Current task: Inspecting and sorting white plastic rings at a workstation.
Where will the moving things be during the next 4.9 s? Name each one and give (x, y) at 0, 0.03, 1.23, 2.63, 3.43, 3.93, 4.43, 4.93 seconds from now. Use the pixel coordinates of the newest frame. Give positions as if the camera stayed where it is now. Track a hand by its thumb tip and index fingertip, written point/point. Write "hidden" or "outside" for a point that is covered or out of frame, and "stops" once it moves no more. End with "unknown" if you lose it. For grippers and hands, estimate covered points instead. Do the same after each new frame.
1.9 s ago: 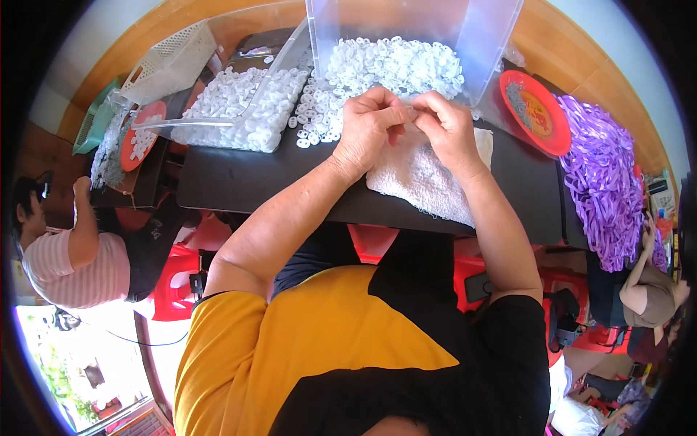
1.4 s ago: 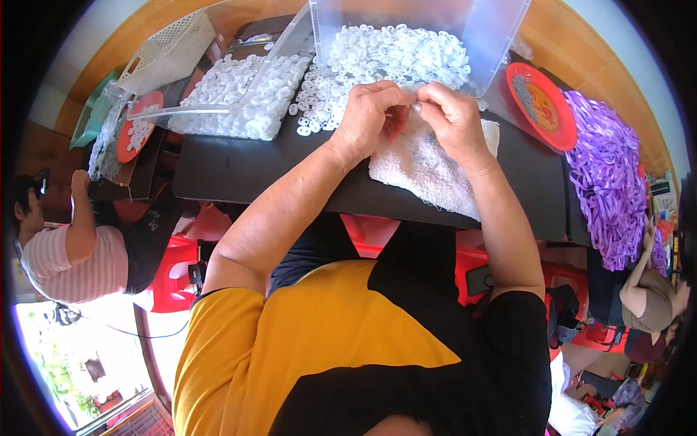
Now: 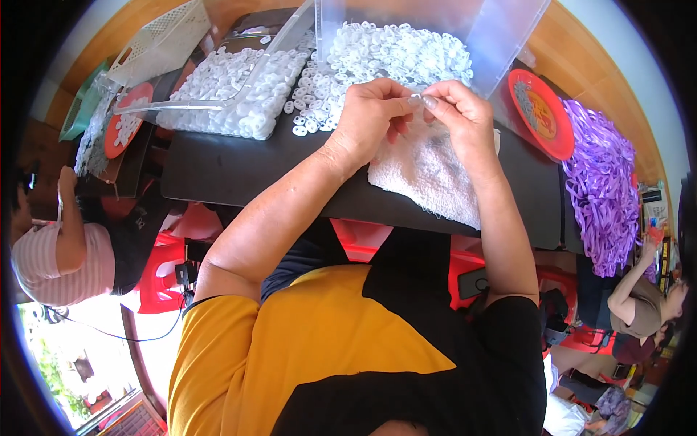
left hand: (414, 101)/(412, 106) (413, 100)/(412, 106) (414, 101)/(411, 107) (411, 103)/(408, 109) (424, 112)/(423, 113) (432, 137)/(435, 138) (435, 146)/(444, 139) (435, 144)/(440, 139)
right hand: (430, 101)/(426, 99) (429, 101)/(425, 98) (427, 102)/(424, 98) (432, 103)/(425, 93) (442, 96)/(439, 93) (388, 90)/(383, 85) (359, 112)/(351, 103) (347, 116)/(346, 106)

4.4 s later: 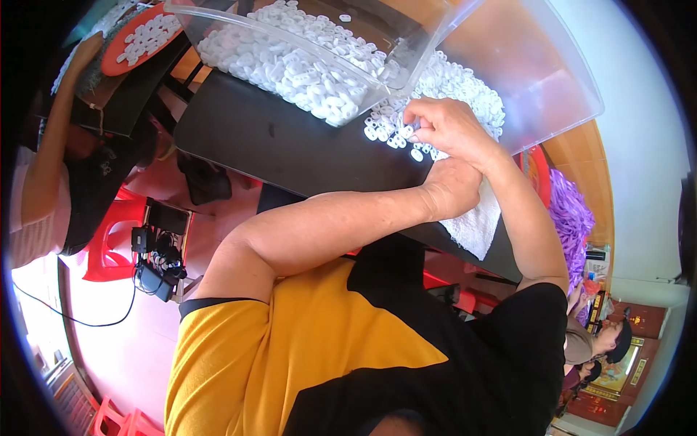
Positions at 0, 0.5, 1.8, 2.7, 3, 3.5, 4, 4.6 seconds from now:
white plastic ring: (406, 132) (402, 129) (468, 147) hidden hidden (478, 138) stops
small metal wire clip: hidden hidden (464, 153) (462, 149) (461, 150) (467, 144) (467, 138) (467, 138)
left hand: (465, 186)/(471, 181) (465, 184)/(467, 180) (463, 154)/(457, 157) (460, 149)/(456, 152) (461, 149)/(457, 152) (467, 146)/(461, 148) (468, 141)/(460, 142) (467, 140)/(461, 141)
right hand: (418, 135)/(414, 123) (408, 134)/(407, 124) (467, 152)/(467, 144) (464, 152)/(458, 139) (466, 149)/(465, 140) (483, 143)/(478, 132) (488, 142)/(484, 137) (487, 143)/(486, 136)

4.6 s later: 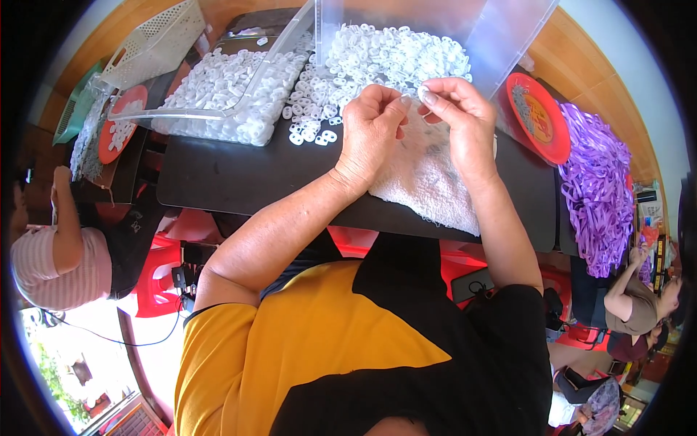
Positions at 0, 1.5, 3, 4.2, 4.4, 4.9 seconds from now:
white plastic ring: (423, 93) (407, 102) hidden hidden hidden hidden
left hand: (406, 101)/(404, 105) (402, 104)/(402, 109) (390, 93)/(395, 98) (391, 85)/(393, 89) (393, 89)/(396, 92) (395, 94)/(400, 103)
right hand: (428, 94)/(426, 87) (414, 100)/(411, 107) (414, 126)/(411, 121) (407, 155)/(416, 153) (410, 157)/(413, 153) (416, 159)/(414, 154)

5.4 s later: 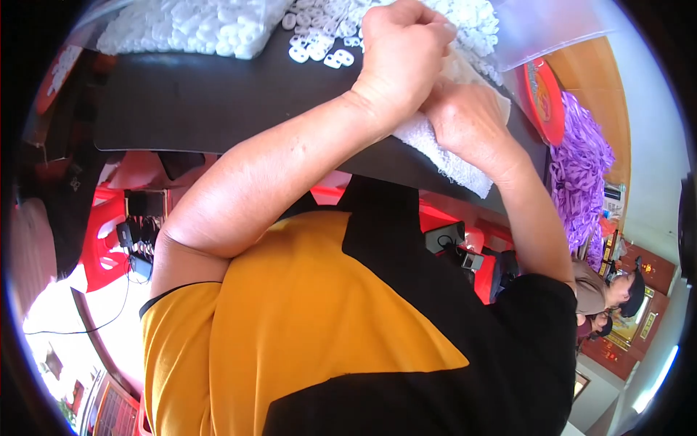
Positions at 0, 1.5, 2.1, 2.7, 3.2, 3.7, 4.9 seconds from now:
left hand: (447, 29)/(449, 36) (474, 96)/(471, 80) (464, 95)/(466, 76) unknown
right hand: (435, 110)/(430, 103) (486, 77)/(473, 86) (482, 72)/(468, 81) (490, 54)/(479, 63) (482, 52)/(476, 62) (476, 60)/(472, 63) (465, 69)/(457, 72)

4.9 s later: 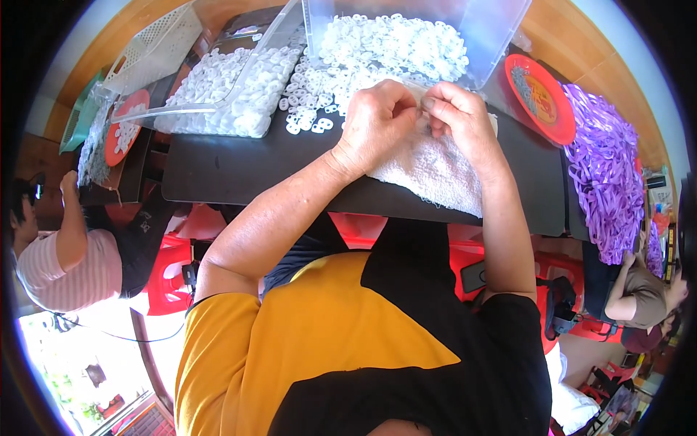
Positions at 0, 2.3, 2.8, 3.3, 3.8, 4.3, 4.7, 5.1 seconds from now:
left hand: (413, 114)/(408, 107) (416, 97)/(417, 108) (419, 101)/(425, 107) (407, 113)/(407, 107) (428, 94)/(428, 89) (407, 91)/(404, 89) (402, 91)/(398, 85) (410, 102)/(403, 94)
right hand: (428, 102)/(425, 107) (426, 112)/(422, 100) (442, 92)/(437, 94) (449, 72)/(447, 75) (453, 70)/(454, 73) (436, 80)/(436, 80) (410, 77)/(406, 78) (416, 80)/(413, 80)

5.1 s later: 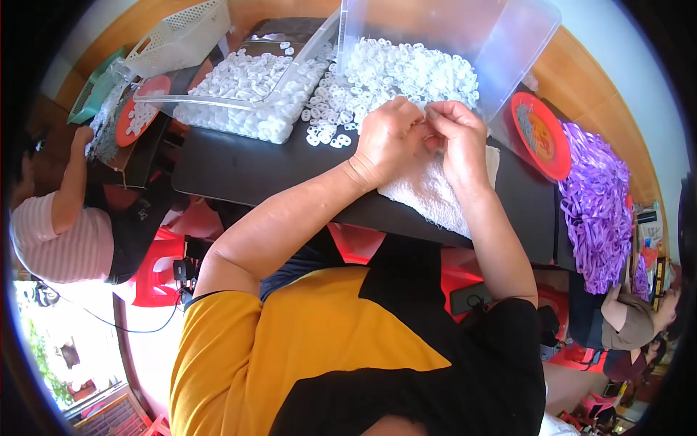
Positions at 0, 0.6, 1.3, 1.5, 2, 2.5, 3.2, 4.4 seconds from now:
left hand: (423, 129)/(418, 121) (414, 116)/(413, 118) (412, 116)/(411, 116) (413, 114)/(411, 116) (414, 115)/(411, 117) (414, 116)/(411, 116) (413, 118)/(411, 119) (415, 122)/(411, 125)
right hand: (432, 110)/(428, 109) (425, 119)/(426, 116) (424, 120)/(426, 118) (426, 119)/(427, 118) (426, 119)/(426, 119) (425, 120)/(427, 119) (421, 121)/(423, 125) (427, 125)/(426, 120)

